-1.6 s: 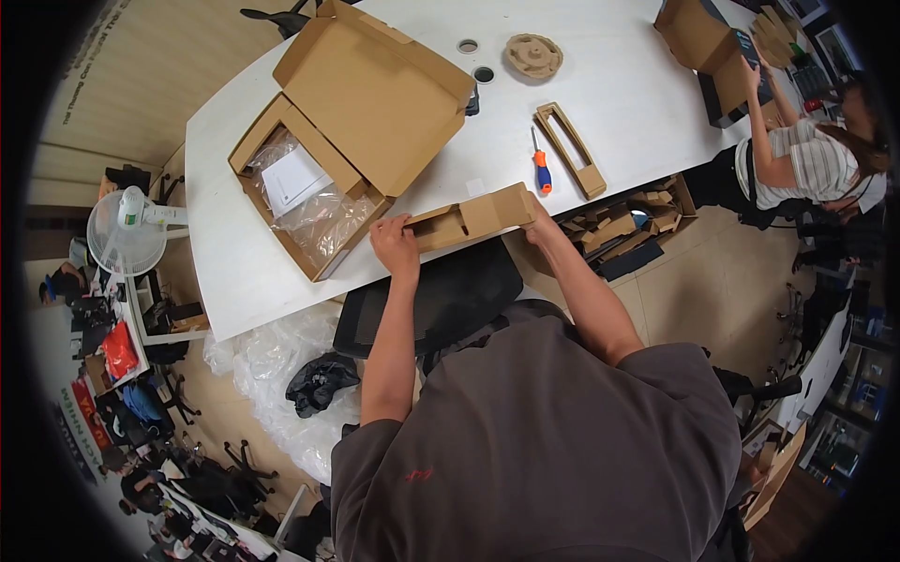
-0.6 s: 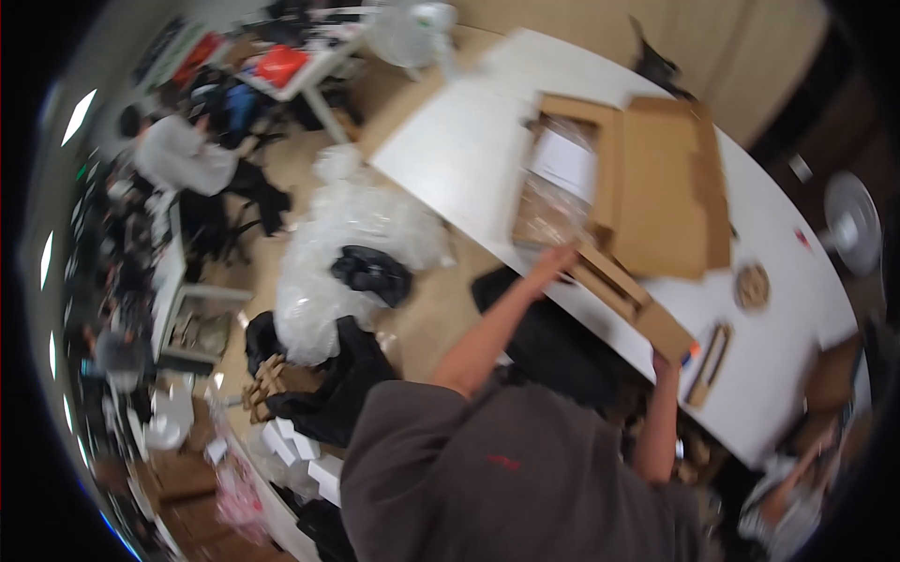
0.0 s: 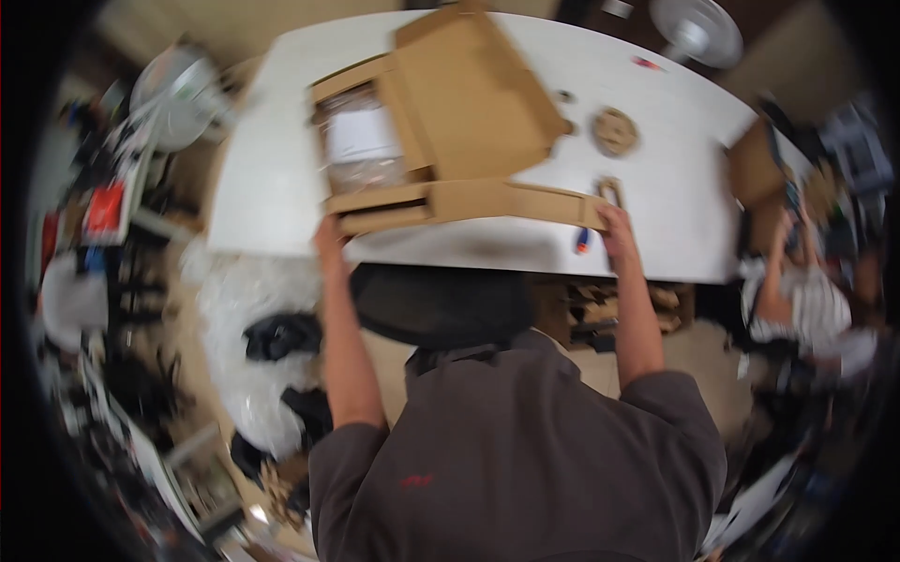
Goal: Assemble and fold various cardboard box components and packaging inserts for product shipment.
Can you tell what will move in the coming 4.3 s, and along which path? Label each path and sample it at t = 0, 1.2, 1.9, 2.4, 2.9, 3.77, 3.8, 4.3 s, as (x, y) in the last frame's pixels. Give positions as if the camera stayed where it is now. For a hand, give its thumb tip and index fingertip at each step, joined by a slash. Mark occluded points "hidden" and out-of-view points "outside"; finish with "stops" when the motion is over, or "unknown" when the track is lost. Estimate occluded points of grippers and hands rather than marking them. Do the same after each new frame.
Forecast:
long narrow cardboard box: (419, 204) (430, 212) (444, 229) (448, 237) (470, 237) (485, 212) (486, 213) (496, 208)
stack of flat cardboard inserts: (555, 207) (614, 221) (612, 209) (612, 216) (609, 221) (639, 220) (639, 219) (612, 240)
left hand: (332, 216)/(341, 213) (356, 219)/(360, 217) (369, 227)/(373, 223) (372, 233)/(377, 230) (414, 224)/(406, 228) (439, 218)/(420, 227) (442, 222)/(420, 228) (597, 246)/(569, 223)
right hand: (599, 207)/(593, 206) (627, 253)/(626, 262) (603, 230)/(636, 218) (599, 234)/(627, 226) (600, 246)/(626, 230) (626, 232)/(632, 226) (626, 232)/(631, 226) (602, 267)/(598, 249)

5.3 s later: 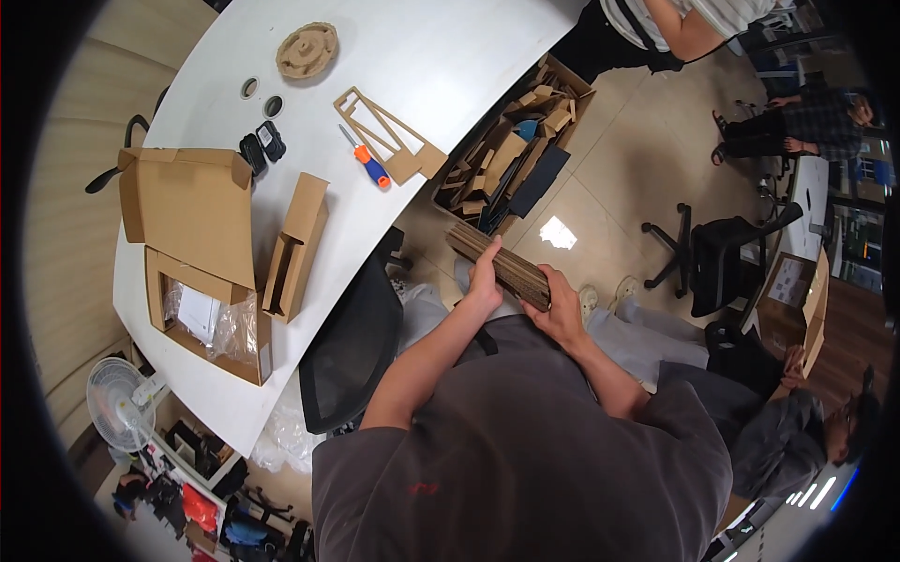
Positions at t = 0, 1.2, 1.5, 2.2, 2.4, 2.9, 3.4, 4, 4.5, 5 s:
stack of flat cardboard inserts: (499, 266) (470, 201) (509, 200) (518, 141) (514, 145) (520, 160) (503, 239) (492, 283) (504, 281) (484, 283)
left hand: (493, 236)/(497, 243) (462, 241)/(462, 231) (468, 242)/(460, 231) (465, 237)/(456, 233) (465, 239)/(457, 235) (464, 239)/(456, 236) (480, 207)/(495, 216) (479, 253)/(490, 254) (483, 249)/(499, 251) (464, 252)/(467, 251)
right hand: (526, 303)/(542, 267) (491, 212)/(491, 188) (526, 217)/(537, 192) (513, 159)/(529, 171) (506, 165)/(526, 179) (520, 185)/(546, 189) (523, 271)/(539, 246) (508, 316)/(513, 279) (523, 294)/(515, 271) (511, 231)/(504, 227)

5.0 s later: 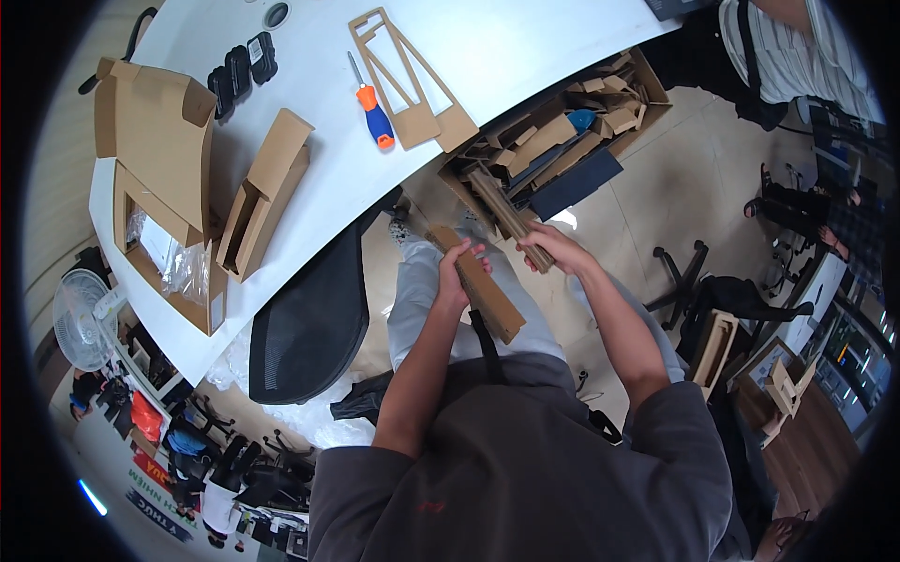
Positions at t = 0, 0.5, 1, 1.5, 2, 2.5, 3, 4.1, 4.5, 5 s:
stack of flat cardboard inserts: (477, 284) (462, 284) (460, 283) (450, 293) (451, 293) (514, 261) (491, 202) (488, 201) hidden hidden
thin bundle of cardboard inserts: (509, 218) (494, 197) (496, 212) (491, 206) hidden hidden hidden hidden hidden hidden
left hand: (464, 242)/(468, 239) (455, 252)/(452, 246) (456, 250)/(450, 243) (448, 262)/(440, 253) (449, 264)/(442, 253) (495, 210)/(501, 212) (482, 212)/(460, 204) (481, 224)/(475, 213) (484, 226)/(479, 221) (462, 261)/(456, 250)
right hand: (527, 237)/(520, 225) (494, 200)/(501, 213) (489, 218)/(501, 226) (474, 191)/(483, 205) (472, 194)/(497, 197) (502, 284)/(514, 237) (487, 200)/(495, 213) (470, 178)/(477, 191) (472, 180)/(482, 174) (496, 240)/(508, 230)

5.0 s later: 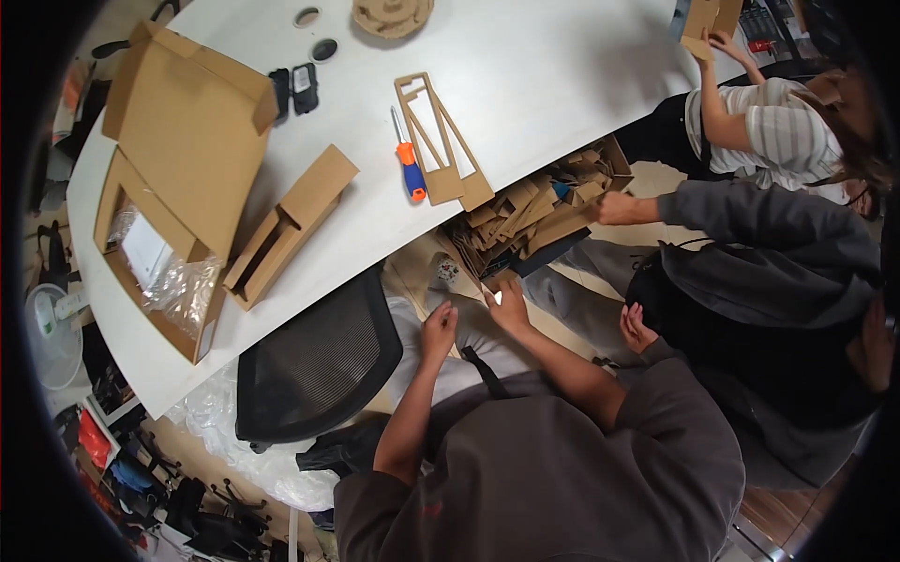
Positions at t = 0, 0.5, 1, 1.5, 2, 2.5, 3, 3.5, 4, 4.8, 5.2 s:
long narrow cardboard box: (290, 225) (290, 225) (292, 265) (293, 290) (298, 235) (293, 197) (278, 228) (279, 241) (279, 292) (262, 286) (292, 265)
left hand: (455, 311)/(447, 301) (417, 413)/(417, 386) (257, 336)/(257, 326) (262, 292)/(247, 258) (252, 272)/(249, 229) (318, 285)/(273, 221) (324, 277)/(257, 232) (307, 252)/(246, 221) (320, 313)/(231, 261) (309, 280)/(242, 262) (320, 280)/(243, 266)
right hand: (486, 293)/(495, 284) (407, 239)/(415, 208) (327, 273)/(301, 237) (283, 298)/(268, 254) (287, 213)/(300, 188) (280, 196)/(293, 156) (290, 221)/(250, 209) (258, 341)/(227, 263) (297, 353)/(250, 277) (294, 331)/(300, 196) (359, 159)/(335, 160)

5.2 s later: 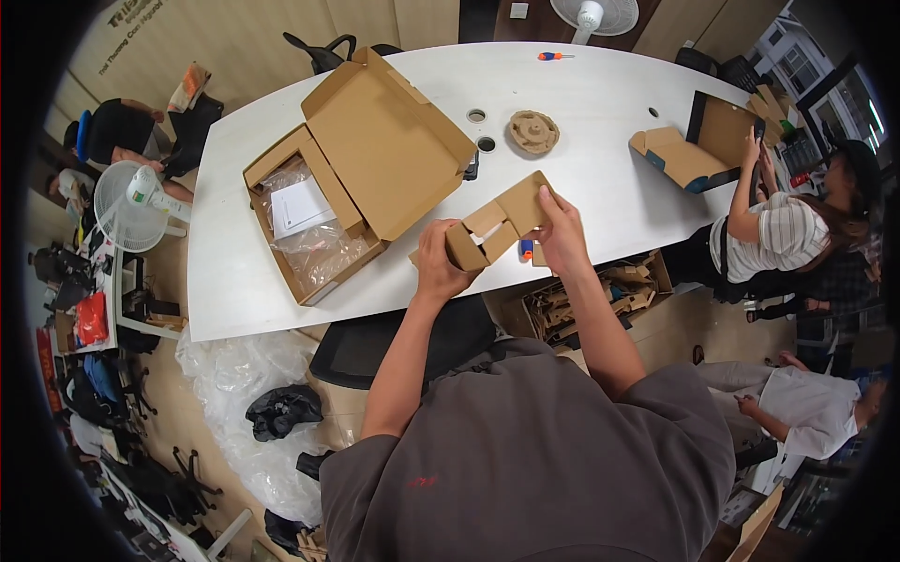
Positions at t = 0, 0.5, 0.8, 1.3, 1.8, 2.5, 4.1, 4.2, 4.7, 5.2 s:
long narrow cardboard box: (478, 236) (475, 241) (479, 254) (517, 251) (513, 249) (474, 248) (478, 275) (480, 273) (479, 273) (496, 265)
left hand: (482, 256)/(458, 220) (484, 289)/(453, 214) (483, 293)/(476, 225) (513, 285)/(513, 234) (540, 281)/(518, 224) (528, 261)/(487, 216) (521, 300)/(491, 259) (522, 302)/(492, 257) (519, 303)/(496, 255) (516, 296)/(494, 252)
right hand: (546, 190)/(527, 192) (493, 252)/(486, 217) (499, 262)/(482, 223) (543, 267)/(520, 223) (548, 218)/(558, 204) (522, 249)/(518, 220) (522, 282)/(527, 257) (523, 284)/(524, 255) (528, 295)/(521, 259) (525, 288)/(523, 247)

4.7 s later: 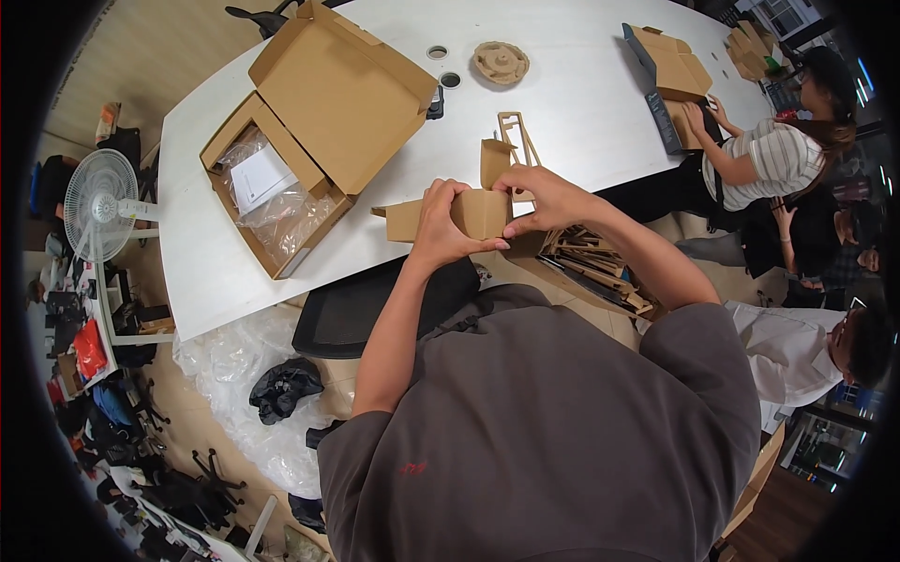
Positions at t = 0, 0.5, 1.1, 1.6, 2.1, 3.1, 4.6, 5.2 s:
long narrow cardboard box: (453, 216) (471, 206) (461, 211) (444, 212) (464, 209) (452, 202) (431, 177) (436, 184)
small torn cardboard tab: hidden hidden hidden hidden hidden (483, 183) (626, 253) (578, 240)
left hand: (500, 245)/(469, 195) (496, 237)/(468, 192) (493, 242)/(460, 192) (496, 234)/(460, 189) (495, 234)/(461, 195) (460, 199)/(445, 169) (421, 156)/(409, 139) (422, 180)/(407, 157)
right hand: (510, 236)/(498, 197) (505, 229)/(498, 183) (500, 230)/(503, 201) (496, 211)/(505, 196) (492, 207)/(499, 200) (498, 176)/(501, 167) (630, 249)/(632, 250) (582, 246)/(585, 243)

